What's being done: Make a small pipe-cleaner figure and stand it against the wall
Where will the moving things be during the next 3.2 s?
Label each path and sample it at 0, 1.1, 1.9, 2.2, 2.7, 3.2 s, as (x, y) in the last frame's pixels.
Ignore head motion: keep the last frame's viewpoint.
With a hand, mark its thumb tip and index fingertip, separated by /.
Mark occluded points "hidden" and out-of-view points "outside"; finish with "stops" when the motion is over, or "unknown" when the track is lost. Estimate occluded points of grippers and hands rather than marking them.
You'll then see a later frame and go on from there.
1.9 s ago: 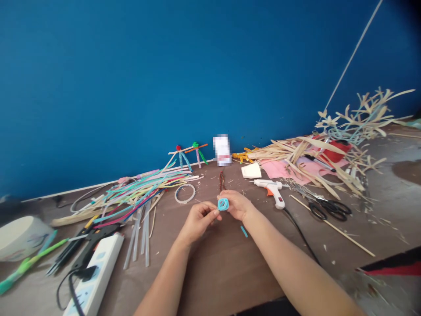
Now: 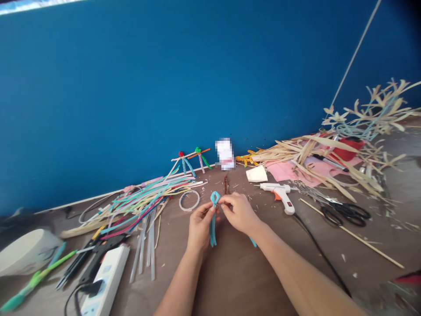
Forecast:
right hand: (224, 206)/(217, 206) (224, 206)/(220, 207) (224, 206)/(220, 204) (222, 206)/(220, 209) (223, 205)/(220, 211) (222, 205)/(217, 195)

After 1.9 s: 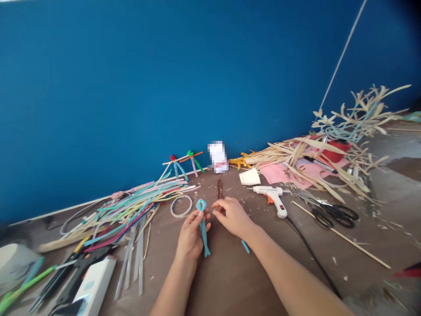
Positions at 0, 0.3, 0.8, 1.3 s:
right hand: (216, 211)/(212, 208) (214, 211)/(212, 214) (214, 210)/(212, 216) (214, 210)/(209, 200)

